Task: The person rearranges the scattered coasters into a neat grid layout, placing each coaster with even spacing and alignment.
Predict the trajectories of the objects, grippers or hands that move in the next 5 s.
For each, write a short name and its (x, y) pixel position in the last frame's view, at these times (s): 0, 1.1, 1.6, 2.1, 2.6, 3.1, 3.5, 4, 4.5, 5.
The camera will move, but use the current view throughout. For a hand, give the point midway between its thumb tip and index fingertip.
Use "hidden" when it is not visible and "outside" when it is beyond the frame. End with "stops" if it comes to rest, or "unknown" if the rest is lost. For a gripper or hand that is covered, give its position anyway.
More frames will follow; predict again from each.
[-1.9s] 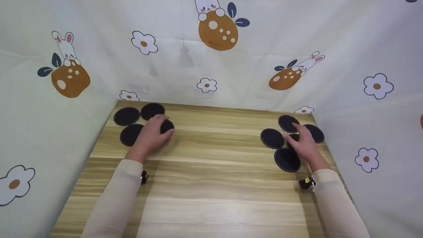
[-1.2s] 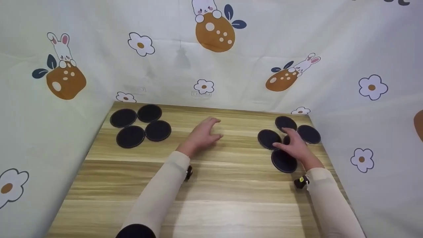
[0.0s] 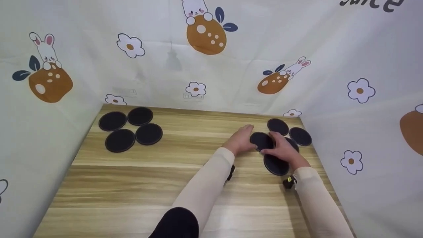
round black coaster: (262, 141) (263, 142) (263, 142) (257, 140) (242, 137) (226, 132) (216, 128) (208, 123) (199, 118) (196, 114)
left hand: (252, 137) (258, 145) (257, 145) (251, 143) (236, 139) (221, 135) (211, 130) (202, 125) (194, 120) (190, 116)
right hand: (263, 143) (260, 144) (261, 145) (255, 143) (241, 139) (225, 135) (216, 131) (206, 126) (199, 121) (195, 117)

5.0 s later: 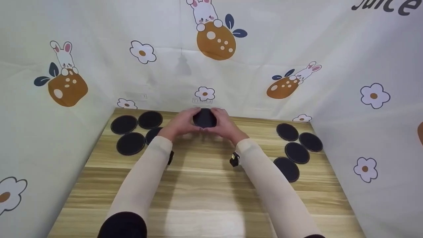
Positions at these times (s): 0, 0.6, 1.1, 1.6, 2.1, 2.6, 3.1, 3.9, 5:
left hand: (199, 120) (196, 121) (197, 123) (195, 125) (196, 127) (195, 127) (196, 126) (199, 135) (228, 150)
right hand: (204, 121) (201, 121) (201, 123) (198, 126) (197, 126) (197, 126) (198, 126) (220, 137) (244, 150)

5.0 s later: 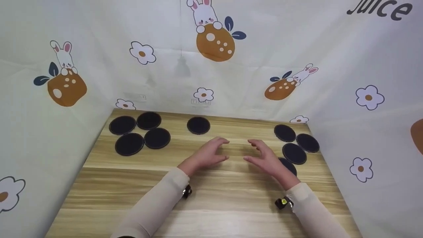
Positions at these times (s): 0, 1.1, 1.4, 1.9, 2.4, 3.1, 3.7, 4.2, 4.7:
round black coaster: (286, 169) (286, 169) (283, 169) (284, 169) (283, 169) (283, 169) (279, 165) (268, 157) (254, 147)
left hand: (226, 151) (269, 163) (273, 165) (274, 166) (277, 169) (276, 171) (272, 168) (262, 158) (248, 147)
right hand: (243, 151) (284, 162) (289, 168) (287, 172) (284, 174) (283, 172) (279, 169) (270, 160) (255, 150)

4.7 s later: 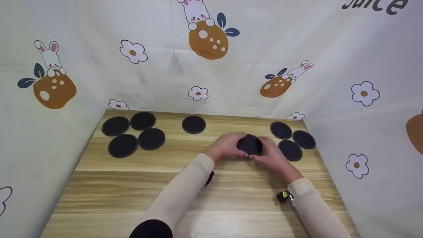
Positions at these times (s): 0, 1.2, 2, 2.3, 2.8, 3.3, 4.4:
round black coaster: (250, 145) (226, 128) (219, 123) (218, 121) (218, 119) (217, 122) (218, 126)
left hand: (244, 146) (220, 129) (213, 124) (212, 123) (212, 121) (211, 124) (213, 130)
right hand: (252, 148) (227, 130) (221, 125) (220, 124) (220, 121) (219, 125) (218, 128)

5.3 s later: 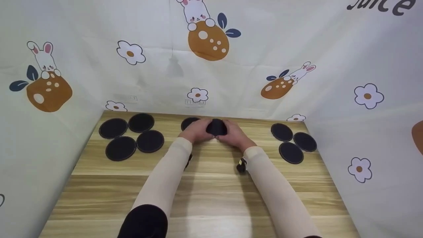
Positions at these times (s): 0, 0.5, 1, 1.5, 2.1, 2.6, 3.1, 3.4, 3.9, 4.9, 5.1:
left hand: (211, 132) (210, 131) (204, 134) (191, 145) (186, 147) (192, 144) (193, 144) unknown
right hand: (217, 130) (218, 130) (222, 137) (230, 147) (234, 151) (234, 155) (234, 157) (236, 157) (257, 151) (285, 154) (285, 154)

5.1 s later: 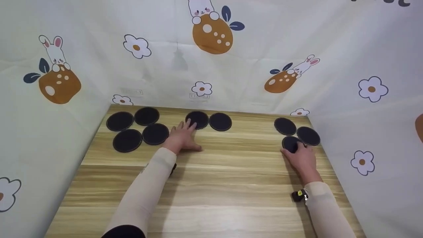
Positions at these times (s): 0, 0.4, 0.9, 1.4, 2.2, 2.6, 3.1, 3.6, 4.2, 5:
round black coaster: (293, 145) (293, 145) (293, 145) (285, 141) (268, 131) (261, 129) (251, 124) (248, 122) (245, 119) (243, 121)
right hand: (288, 148) (289, 147) (289, 148) (282, 144) (265, 134) (257, 132) (248, 128) (244, 125) (241, 123) (239, 124)

